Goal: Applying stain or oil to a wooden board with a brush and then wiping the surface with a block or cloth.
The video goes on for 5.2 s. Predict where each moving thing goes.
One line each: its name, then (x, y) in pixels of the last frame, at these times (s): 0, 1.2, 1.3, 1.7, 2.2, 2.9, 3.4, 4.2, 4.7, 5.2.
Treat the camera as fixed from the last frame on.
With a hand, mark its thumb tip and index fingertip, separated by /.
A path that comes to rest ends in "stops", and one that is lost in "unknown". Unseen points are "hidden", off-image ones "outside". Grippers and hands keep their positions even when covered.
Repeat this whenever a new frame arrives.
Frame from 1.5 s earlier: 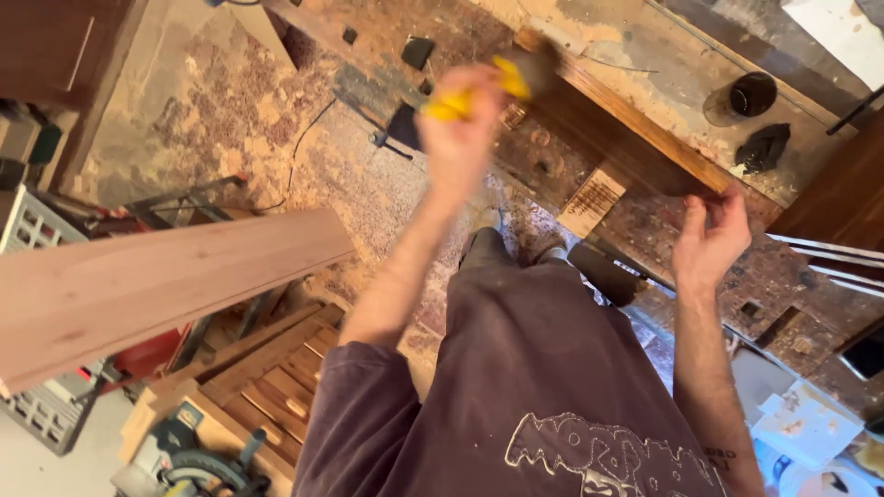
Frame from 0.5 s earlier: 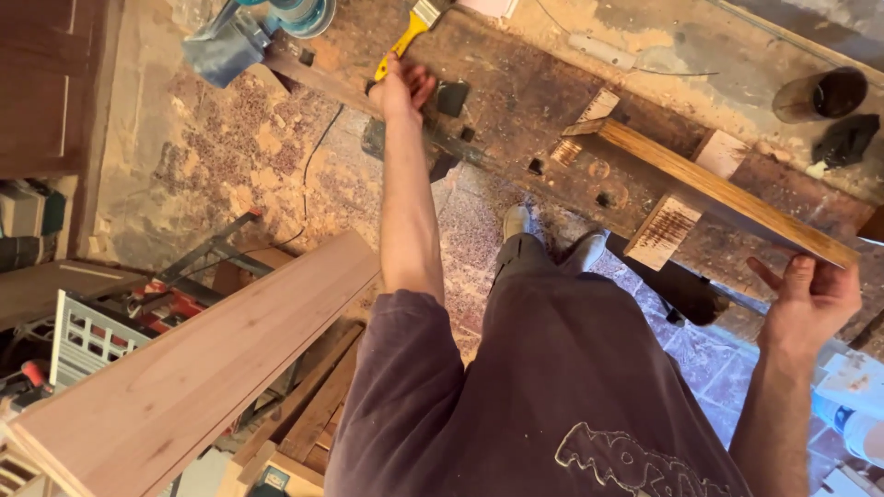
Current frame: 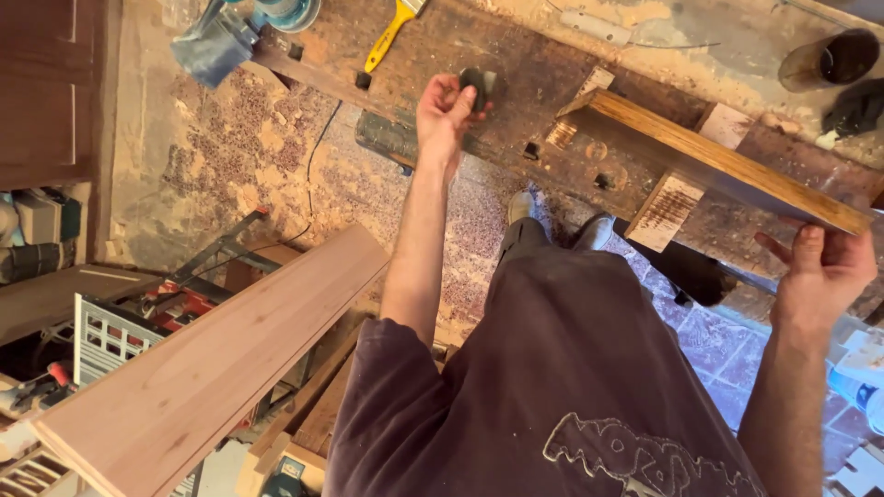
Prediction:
yellow-handled paintbrush: (401, 17) (401, 17) (401, 17) (401, 17) (401, 17) (401, 17) (413, 11) (743, 234) (876, 304) outside
stained wooden board: (716, 168) (751, 167) (755, 161) (754, 160) (740, 170) (731, 171) (723, 172) (745, 170) (777, 179) (767, 180)
dark folded sanding sheet: (477, 87) hidden hidden hidden hidden (424, 43) (441, 65) stops
left hand: (475, 95)/(465, 88) (700, 151)/(727, 141) (798, 219)/(838, 193) (720, 134)/(755, 121) (813, 237)/(840, 217) (412, 45)/(414, 22) (388, 52)/(381, 31) (734, 266)/(755, 250) (863, 350)/(868, 332) outside
right hand: (814, 221)/(824, 210) (881, 231)/(875, 214) outside/(881, 215) (883, 229)/(879, 232) (870, 243)/(872, 226) (843, 240)/(856, 226) (829, 232)/(841, 219) (868, 240)/(882, 222) (880, 245)/outside (876, 247)/outside

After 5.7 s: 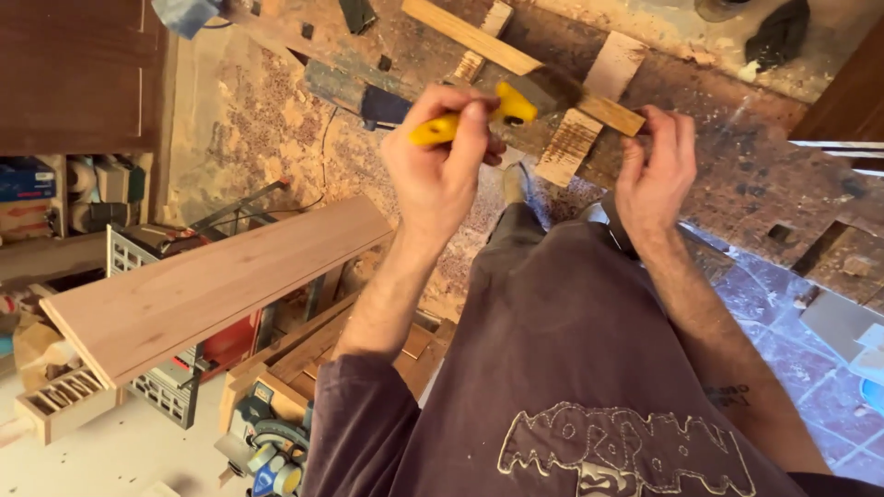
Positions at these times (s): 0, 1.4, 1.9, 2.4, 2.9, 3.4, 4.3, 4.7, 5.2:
yellow-handled paintbrush: (503, 106) (378, 56) (329, 34) (453, 109) (547, 176) (508, 153) (434, 69) (280, 17) outside
stained wooden board: (522, 66) (519, 71) (517, 73) (524, 67) (528, 68) (521, 70) (519, 71) (522, 72) (502, 98)
left hand: (494, 116)/(501, 114) (353, 55)/(367, 60) (279, 21)/(296, 27) (457, 136)/(458, 127) (539, 199)/(536, 188) (505, 169)/(511, 158) (406, 65)/(416, 50) (264, 11)/(274, 13) (245, 12)/outside
right hand: (627, 128)/(639, 107) (613, 137)/(625, 114) (603, 133)/(616, 111) (621, 130)/(633, 106) (627, 136)/(639, 113) (618, 139)/(635, 113) (604, 137)/(627, 111) (597, 136)/(621, 114) (575, 157)/(578, 138)

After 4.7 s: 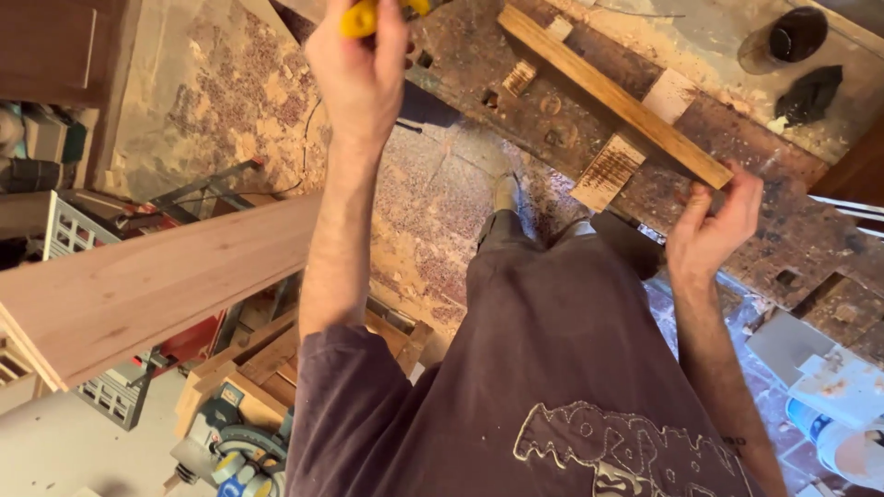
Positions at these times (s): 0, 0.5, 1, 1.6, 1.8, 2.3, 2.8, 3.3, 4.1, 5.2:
yellow-handled paintbrush: (401, 8) outside outside outside stops
stained wooden board: (612, 102) (584, 131) (569, 134) (572, 134) (593, 106) stops
dark folded sanding sheet: outside outside outside outside outside outside outside (536, 82) (554, 121) (533, 152)
left hand: outside/(398, 4) outside outside (476, 56)/(485, 46) (484, 48)/(504, 17) (492, 46)/(509, 24) outside (508, 68)/(513, 54) (505, 93)/(509, 85) (491, 139)/(488, 140)
right hand: (705, 183)/(720, 161) (668, 197)/(671, 179) (640, 189)/(650, 178) (641, 199)/(672, 185) (664, 192)/(699, 155) (636, 173)/(665, 144) (645, 181)/(661, 170) (569, 71)/(569, 70) (583, 134)/(584, 125) (578, 117)/(555, 109)

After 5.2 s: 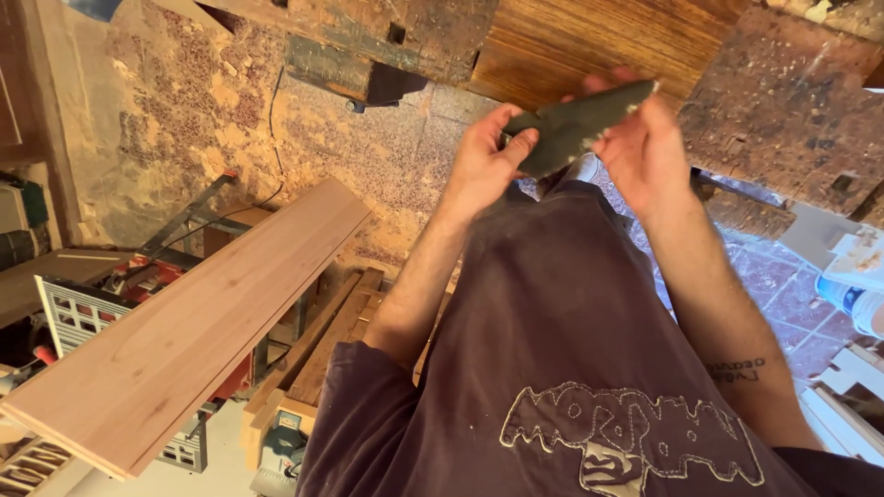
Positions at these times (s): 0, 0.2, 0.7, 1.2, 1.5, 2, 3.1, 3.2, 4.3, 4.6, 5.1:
dark folded sanding sheet: (573, 127) (569, 149) (543, 107) (555, 80) (540, 82) (521, 72) (547, 1) outside outside outside outside
left hand: (534, 133)/(531, 136) (530, 141)/(532, 142) (509, 122)/(520, 119) (551, 121)/(569, 85) (538, 125)/(551, 89) (517, 103)/(529, 58) (564, 49)/outside (595, 58)/outside outside outside (755, 33)/outside
right hand: (642, 86)/(610, 81) (650, 91)/(577, 99) (523, 167)/(532, 97) (712, 83)/(717, 75) (706, 88)/(724, 77) (707, 89)/(724, 76) (710, 90)/(728, 71) (709, 87)/(725, 70) (714, 82)/(725, 60) (718, 81)/(726, 59) (709, 87)/(718, 58)

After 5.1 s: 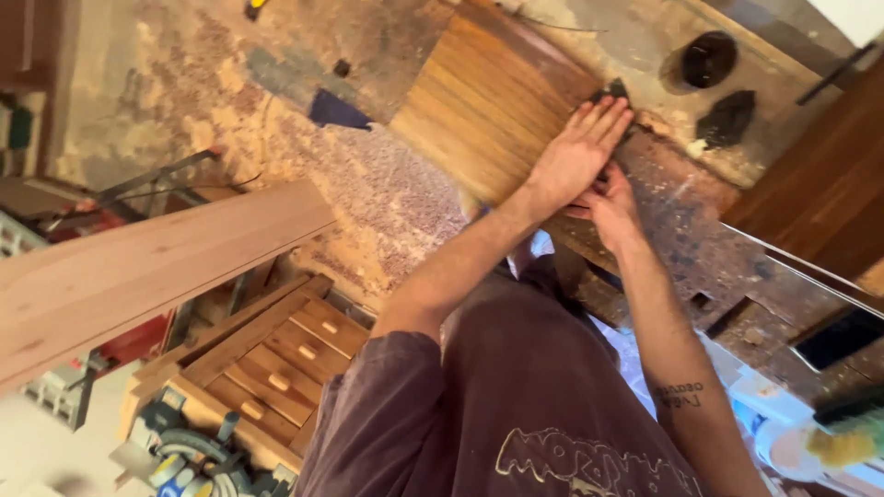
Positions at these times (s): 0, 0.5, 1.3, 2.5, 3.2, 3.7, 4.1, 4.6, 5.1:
dark folded sanding sheet: (612, 105) (554, 179) (497, 220) (610, 248) (564, 151) (635, 156) (605, 123) (568, 82) (472, 17)
left hand: (602, 146)/(622, 115) (557, 215)/(571, 188) (483, 244)/(503, 218) (576, 235)/(605, 214) (542, 151)/(562, 133) (605, 168)/(634, 139) (552, 97)/(578, 58) (548, 118)/(582, 98) (480, 78)/(494, 32)
right hand: (567, 181)/(581, 159) (602, 151)/(597, 152) (587, 155)/(593, 162) (634, 123)/(629, 102) (638, 130)/(629, 113) (638, 136)/(630, 114) (637, 147)/(628, 119) (621, 128)/(621, 115) (599, 118)/(614, 97)

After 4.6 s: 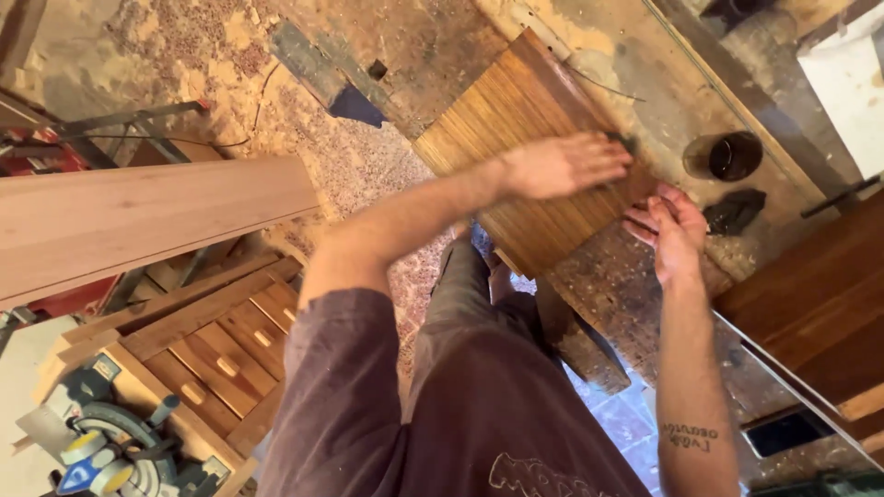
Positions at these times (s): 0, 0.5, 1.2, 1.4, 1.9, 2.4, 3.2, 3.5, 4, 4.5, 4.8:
stained wooden board: (536, 152) (536, 152) (536, 152) (536, 152) (536, 152) (536, 152) (527, 147) (531, 179) (531, 188) (579, 184) (558, 158)
dark folded sanding sheet: (617, 149) (540, 61) (541, 180) (405, 71) (365, 124) (370, 120) (379, 113) (344, 87) (371, 65) (444, 78) (594, 221)
left hand: (589, 179)/(627, 168) (530, 122)/(558, 82) (538, 197)/(563, 178) (435, 112)/(442, 76) (395, 160)/(400, 133) (356, 168)/(368, 144) (368, 124)/(379, 100) (320, 98)/(347, 65) (344, 76)/(373, 49) (414, 109)/(445, 68) (569, 280)/(603, 258)
right hand: (652, 202)/(654, 190) (634, 188)/(652, 171) (634, 189)/(655, 171) (633, 194)/(655, 175) (633, 198)/(649, 183) (639, 200)/(652, 183) (561, 271)/(590, 243) (588, 315)/(588, 312) (596, 303)/(593, 322) (637, 284)/(604, 292) (643, 277)/(618, 284)

